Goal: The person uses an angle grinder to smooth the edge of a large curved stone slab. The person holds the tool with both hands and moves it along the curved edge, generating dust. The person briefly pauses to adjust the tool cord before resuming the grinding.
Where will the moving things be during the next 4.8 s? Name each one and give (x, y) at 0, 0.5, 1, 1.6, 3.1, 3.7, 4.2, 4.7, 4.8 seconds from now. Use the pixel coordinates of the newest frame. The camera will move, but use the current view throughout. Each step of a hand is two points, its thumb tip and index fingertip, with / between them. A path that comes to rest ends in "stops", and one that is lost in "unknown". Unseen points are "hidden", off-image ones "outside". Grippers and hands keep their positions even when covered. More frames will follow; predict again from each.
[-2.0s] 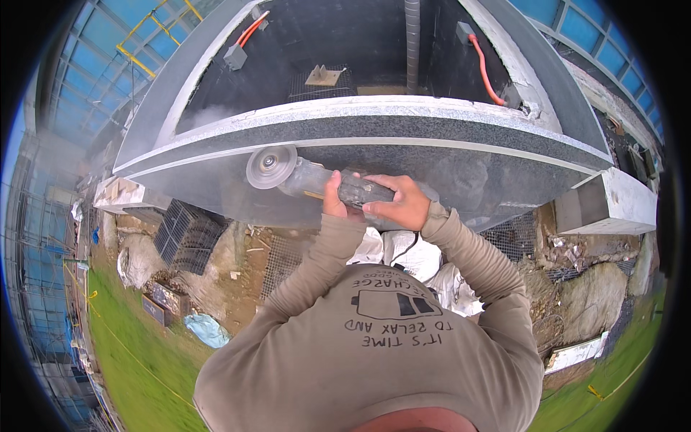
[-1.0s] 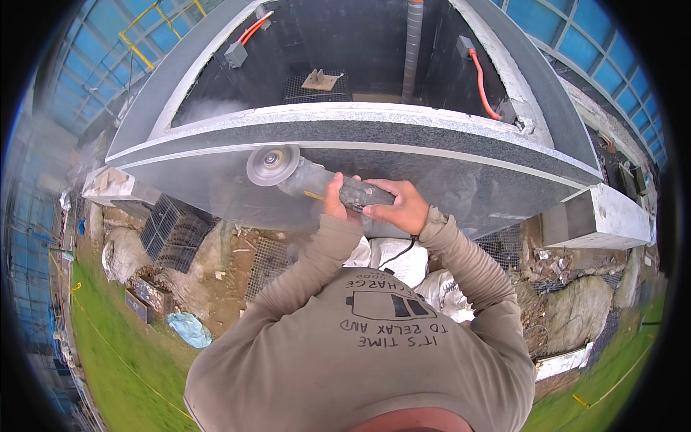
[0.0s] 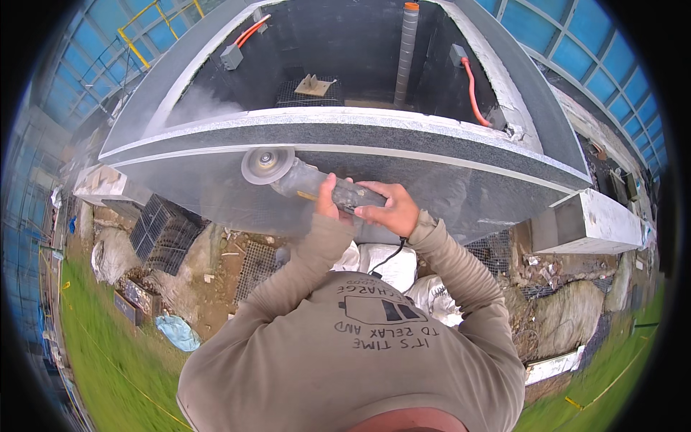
gray angle grinder: (309, 181) (325, 187) (315, 184) (324, 185) (313, 181) (326, 190) (333, 192) (341, 194) (343, 193)
left hand: (328, 176)/(344, 180) (346, 184)/(358, 187) (335, 178)/(347, 181) (342, 179)/(357, 183) (332, 176)/(343, 180) (346, 187)/(361, 190) (353, 187)/(371, 193) (361, 192)/(372, 194) (363, 192)/(374, 194)
right hand: (360, 213)/(356, 189) (377, 222)/(371, 196) (366, 216)/(363, 192) (374, 217)/(370, 194) (360, 215)/(357, 190) (378, 228)/(375, 200) (385, 230)/(381, 202) (394, 233)/(392, 206) (396, 233)/(393, 206)

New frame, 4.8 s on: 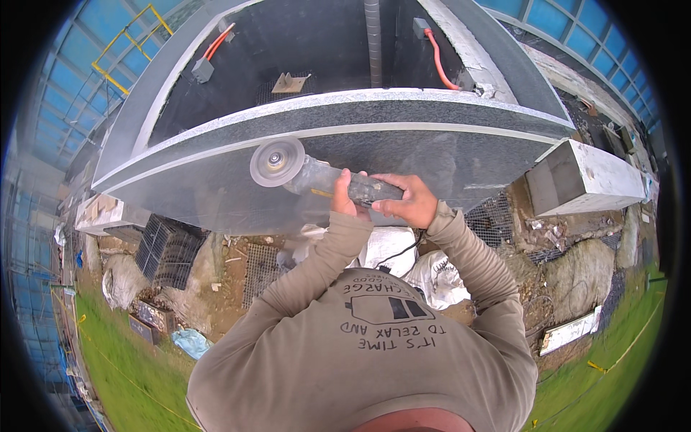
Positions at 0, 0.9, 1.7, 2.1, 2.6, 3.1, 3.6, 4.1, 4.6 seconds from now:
gray angle grinder: (321, 177) (337, 176) (343, 178) (348, 178) (353, 177) (347, 176) (328, 177) (302, 175) (324, 179)
left hand: (341, 173)/(352, 174) (358, 172)/(368, 173) (369, 173)/(378, 174) (373, 173)/(386, 174) (380, 174)/(388, 174) (376, 175)/(383, 175) (350, 172)/(363, 175) (319, 165)/(337, 168) (345, 172)/(355, 174)
right hand: (377, 207)/(372, 182) (392, 208)/(386, 183) (401, 207)/(392, 180) (405, 208)/(396, 181) (410, 210)/(401, 183) (404, 211)/(396, 183) (385, 210)/(379, 187) (353, 201)/(347, 176) (379, 210)/(372, 186)

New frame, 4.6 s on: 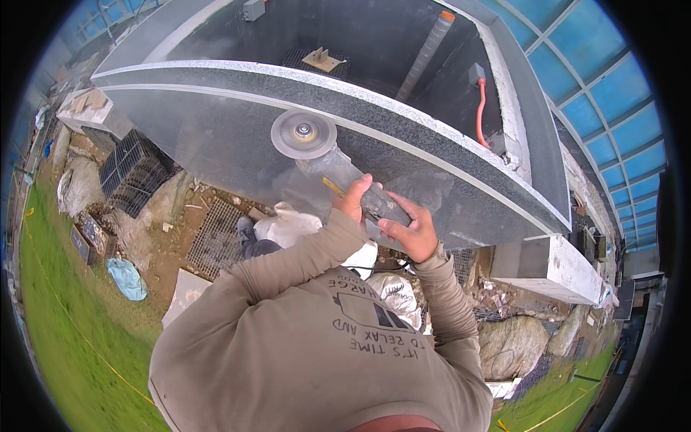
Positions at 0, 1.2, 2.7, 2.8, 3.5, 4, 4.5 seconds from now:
gray angle grinder: (339, 173) (344, 174) (333, 172) (327, 164) (341, 172) (337, 167) (358, 181)
left hand: (363, 176)/(369, 181) (365, 181)/(373, 184) (350, 174)/(365, 184) (344, 168)/(360, 179) (362, 177)/(378, 188) (357, 174)/(371, 183) (378, 188)/(389, 197)
right hand: (382, 226)/(381, 199) (384, 231)/(385, 204) (373, 222)/(375, 191) (367, 219)/(368, 187) (380, 225)/(382, 197) (377, 223)/(380, 192) (398, 239)/(399, 207)

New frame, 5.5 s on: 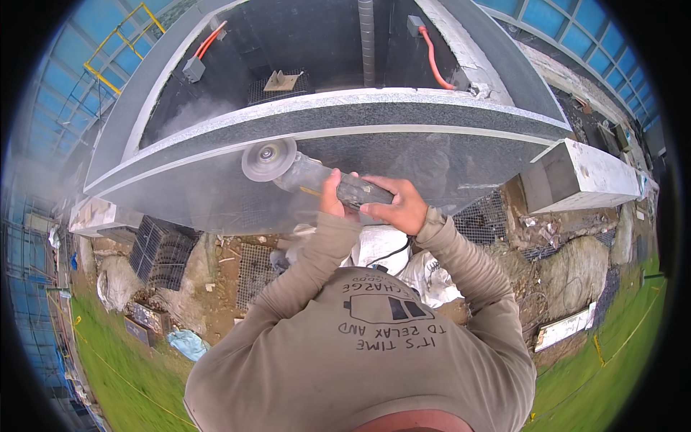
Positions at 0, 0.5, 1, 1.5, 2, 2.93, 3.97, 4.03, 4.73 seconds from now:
gray angle grinder: (311, 176) (339, 181) (331, 176) (318, 172) (231, 200) (222, 292) (197, 376) (200, 378) (272, 312)
black power cord: (393, 254) (393, 254) (393, 254) (393, 254) (393, 254) hidden (278, 411) (285, 406) (410, 357)
left hand: (330, 172)/(348, 174) (362, 178)/(376, 181) (354, 171)/(366, 175) (341, 166)/(350, 168) (243, 190)/(261, 189) (236, 291)/(250, 279) (195, 377)/(198, 353) (185, 384)/(188, 358) (222, 312)/(236, 279)
right hand: (366, 210)/(360, 182) (396, 216)/(389, 189) (386, 212)/(380, 184) (371, 204)/(367, 179) (277, 219)/(273, 195) (280, 316)/(268, 293) (274, 390)/(285, 368) (279, 385)/(291, 364) (423, 352)/(426, 348)

